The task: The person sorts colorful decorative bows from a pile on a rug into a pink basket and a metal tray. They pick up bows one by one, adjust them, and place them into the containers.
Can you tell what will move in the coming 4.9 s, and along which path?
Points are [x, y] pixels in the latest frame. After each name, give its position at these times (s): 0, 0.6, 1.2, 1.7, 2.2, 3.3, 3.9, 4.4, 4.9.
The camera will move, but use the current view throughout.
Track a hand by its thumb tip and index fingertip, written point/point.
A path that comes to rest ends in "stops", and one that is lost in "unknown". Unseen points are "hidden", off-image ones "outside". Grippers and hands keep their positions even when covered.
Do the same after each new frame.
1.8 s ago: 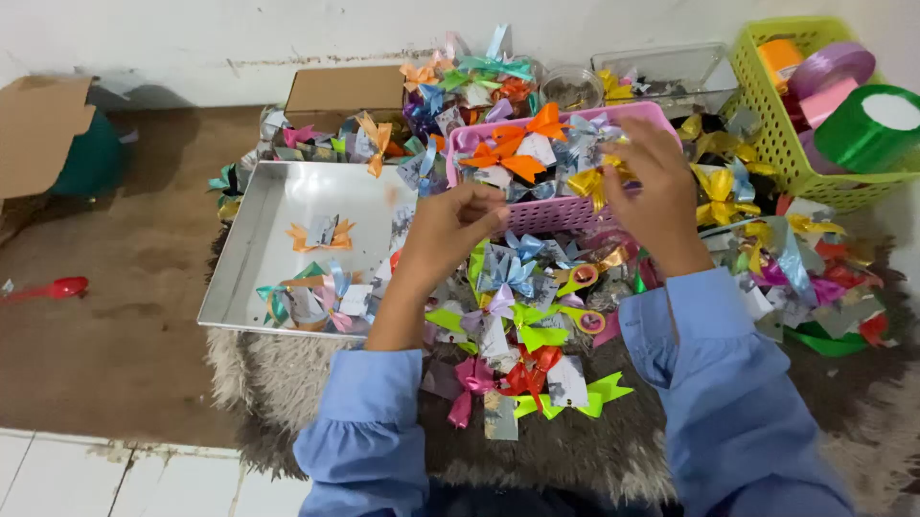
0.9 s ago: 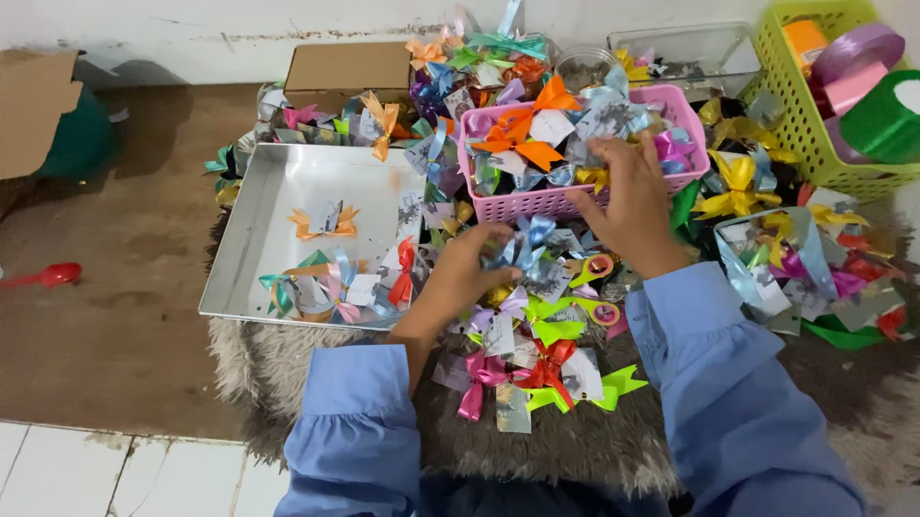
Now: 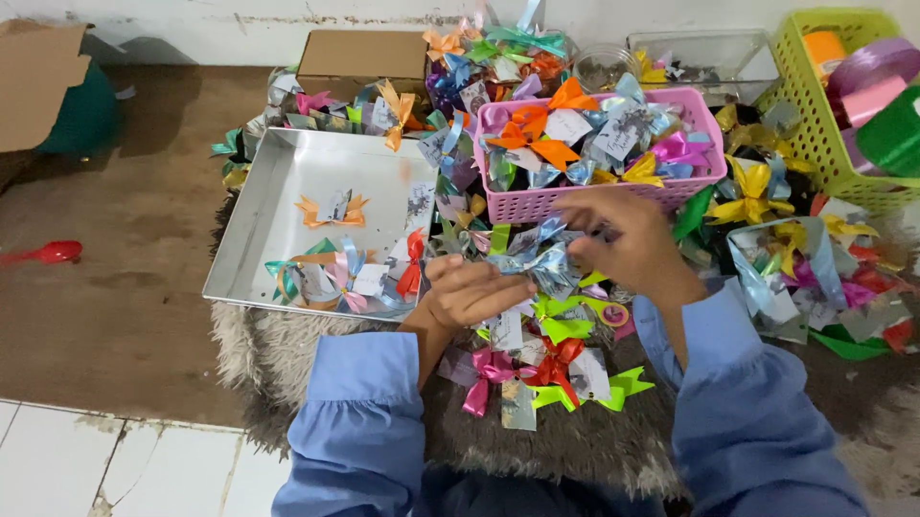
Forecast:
light blue satin bow: [539, 264] [525, 245] [490, 216] [466, 204] [461, 204] [479, 213] [477, 213] [460, 214] [466, 228]
lime green scissors: [599, 297] [599, 297] [593, 294] [608, 264] [536, 279] [533, 277] [530, 281] [542, 286] [543, 290]
left hand: [522, 282]/[531, 287] [529, 255]/[521, 224] [506, 226]/[486, 204] [477, 210]/[462, 197] [481, 211]/[456, 202] [492, 216]/[467, 209] [489, 216]/[467, 210] [476, 219]/[463, 205] [473, 235]/[471, 219]
right hand: [564, 247]/[556, 204] [546, 240]/[547, 222] [606, 315]/[600, 273] [632, 286]/[633, 254] [547, 299]/[537, 286] [530, 299]/[533, 296] [525, 302]/[529, 301] [544, 307]/[547, 304] [545, 311]/[549, 307]

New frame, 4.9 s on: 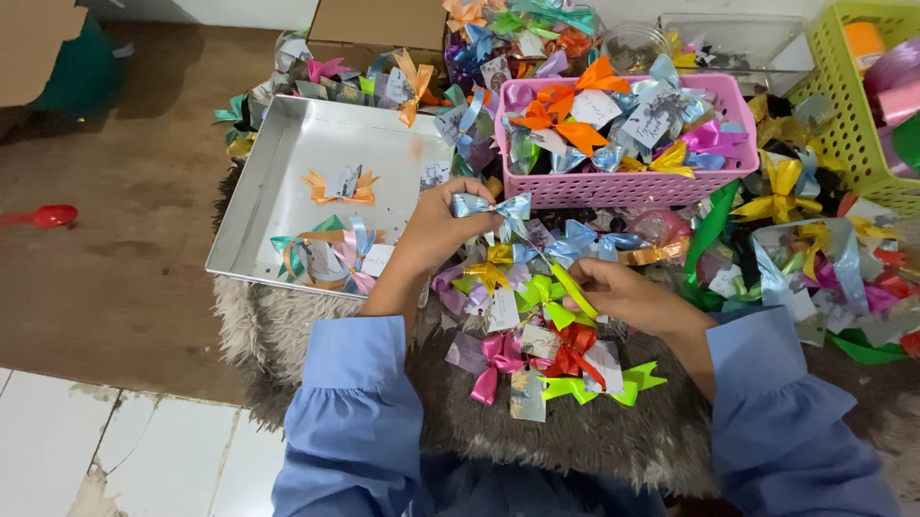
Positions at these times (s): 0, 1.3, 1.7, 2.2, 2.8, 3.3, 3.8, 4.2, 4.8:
light blue satin bow: [493, 210] [495, 215] [496, 215] [492, 201] [505, 185] [510, 183] [515, 186] [510, 180] [516, 189]
lime green scissors: [563, 279] [560, 285] [559, 285] [566, 277] [573, 261] [560, 274] stops
left hand: [496, 218]/[493, 201] [499, 224]/[495, 208] [497, 224]/[494, 208] [506, 211]/[496, 197] [505, 194]/[496, 183] [509, 196]/[501, 181] [511, 206]/[513, 182] [520, 205]/[503, 184] [531, 210]/[512, 191]
right hand: [563, 301]/[567, 297] [567, 301]/[576, 305] [571, 300]/[580, 303] [565, 304]/[563, 287] [564, 280]/[561, 272] [557, 292]/[550, 277] [558, 287]/[555, 277] [556, 295]/[555, 286] [553, 290]/[554, 288]

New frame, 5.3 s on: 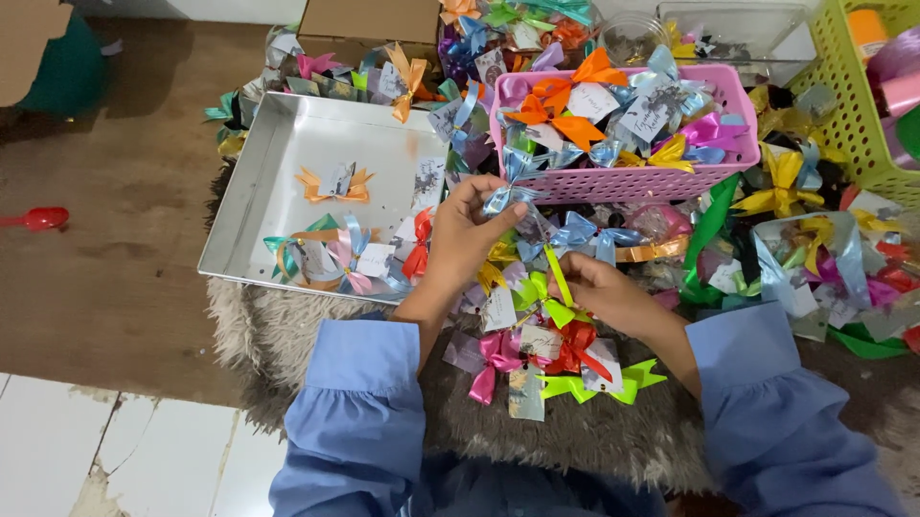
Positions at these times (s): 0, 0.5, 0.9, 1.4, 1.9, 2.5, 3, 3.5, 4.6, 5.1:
light blue satin bow: [512, 185] [513, 186] [514, 187] [509, 177] [515, 187] [520, 200] [522, 202] [518, 197] [582, 89] [592, 107]
lime green scissors: [555, 264] [555, 265] [555, 265] [558, 271] [560, 273] [559, 273] [555, 275] [554, 274] [581, 249] [584, 243]
left hand: [526, 207]/[506, 189] [524, 206]/[507, 191] [526, 209]/[509, 190] [494, 197]/[490, 168] [502, 206]/[490, 174] [503, 214]/[500, 186] [504, 216]/[501, 188] [503, 214]/[499, 185] [573, 100]/[563, 77] [573, 113]/[586, 111]
right hand: [554, 286]/[552, 286] [552, 285]/[551, 284] [551, 285]/[553, 289] [554, 288]/[558, 287] [558, 290]/[563, 288] [558, 290]/[562, 289] [554, 291]/[563, 292] [562, 289]/[571, 291] [567, 266]/[574, 254] [565, 267]/[572, 252]

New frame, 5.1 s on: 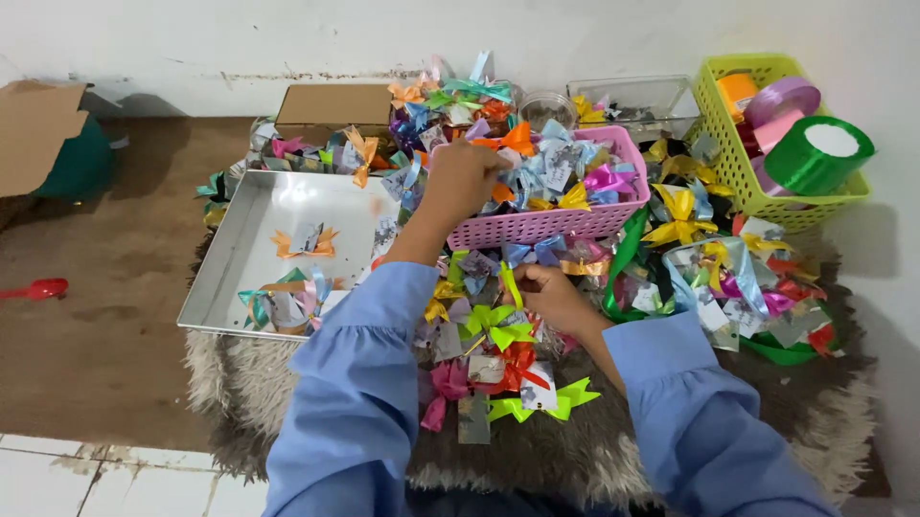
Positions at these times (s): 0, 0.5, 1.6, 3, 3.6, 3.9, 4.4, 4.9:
blue bow with white tag: [323, 292] [323, 292] [323, 320] [474, 172] [472, 169] [472, 169] [474, 194] [496, 195]
pale pink bow: [308, 306] [308, 306] hidden [444, 256] hidden hidden hidden hidden
peach ribbon strip: [286, 287] [286, 287] [286, 287] [286, 287] [286, 287] [286, 287] [516, 184] [483, 188]
left hand: [492, 173]/[504, 170] [353, 182]/[358, 170] [360, 305]/[371, 278] [455, 197]/[439, 153] [463, 193]/[457, 168] [462, 194]/[454, 167] [459, 205]/[455, 154] [451, 202]/[444, 162]
right hand: [496, 300]/[503, 287] [512, 291]/[508, 274] [530, 273]/[536, 254] [502, 185]/[512, 187] [507, 186]/[522, 183] [484, 191]/[504, 172] [504, 181]/[503, 196] [501, 188]/[510, 194]

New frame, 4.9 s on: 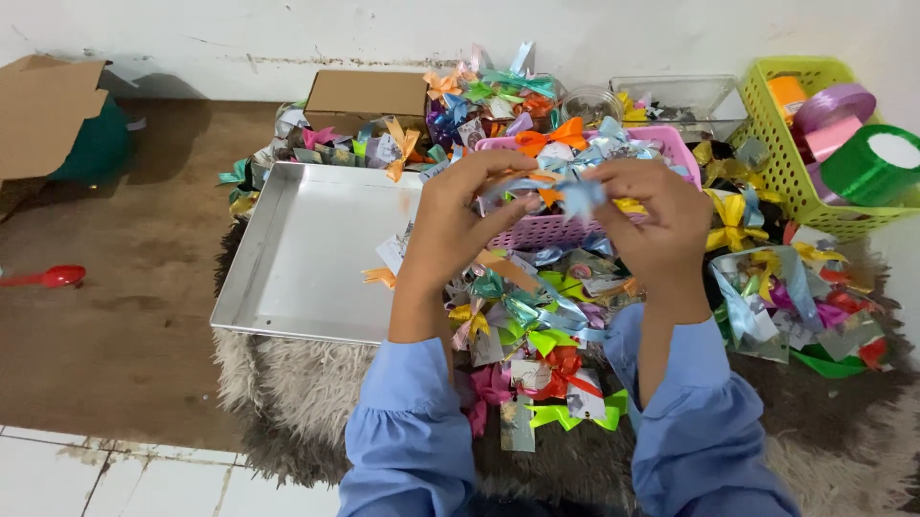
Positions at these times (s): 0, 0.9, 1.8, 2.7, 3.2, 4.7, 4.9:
blue bow with white tag: [578, 197] [732, 90] [729, 210] stops
teal bow with tag: [507, 297] [507, 297] [507, 297] [526, 187] [539, 166] [648, 159] [648, 159]
peach ribbon strip: [539, 187] [477, 161] [598, 314] [544, 308] stops
left hand: [531, 203]/[533, 160] [473, 164]/[479, 162] [517, 204]/[515, 181] [482, 159]/[500, 163] [517, 179]/[518, 157] [432, 209]/[424, 192] [446, 234]/[440, 206]
right hand: [583, 189]/[594, 196] [736, 125]/[715, 147] [582, 265]/[594, 231] [546, 210]/[553, 178] [553, 192]/[572, 170] [572, 202]/[560, 197] [486, 252]/[467, 238]

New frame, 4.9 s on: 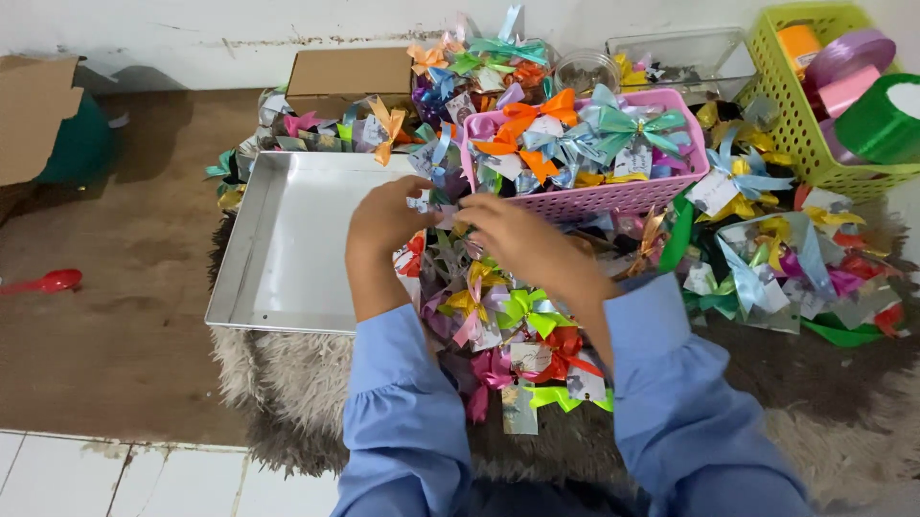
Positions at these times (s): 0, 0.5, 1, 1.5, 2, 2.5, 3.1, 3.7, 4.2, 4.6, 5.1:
small gold bow: hidden [468, 218] [532, 153] [528, 172] [527, 172] [529, 176] hidden hidden hidden hidden hidden
white bow with tag: hidden hidden hidden hidden hidden hidden hidden [480, 222] [528, 173] [540, 181] [546, 190]
left hand: [437, 219]/[429, 189] [434, 212]/[429, 193] [519, 188]/[515, 156] [498, 146]/[516, 155] [517, 177]/[516, 155] [531, 186]/[526, 155] [416, 149]/[413, 131] [446, 160]/[443, 141] [510, 194]/[504, 152] [520, 205]/[510, 153] [533, 186]/[536, 163]
right hand: [477, 236]/[456, 223] [485, 208]/[477, 206] [573, 139]/[539, 131] [536, 173]/[539, 151] [539, 180]/[536, 146] [535, 190]/[537, 165] [629, 154]/[616, 129] [489, 230]/[487, 225] [543, 219]/[575, 131] [557, 195]/[556, 134] [555, 187]/[551, 164]

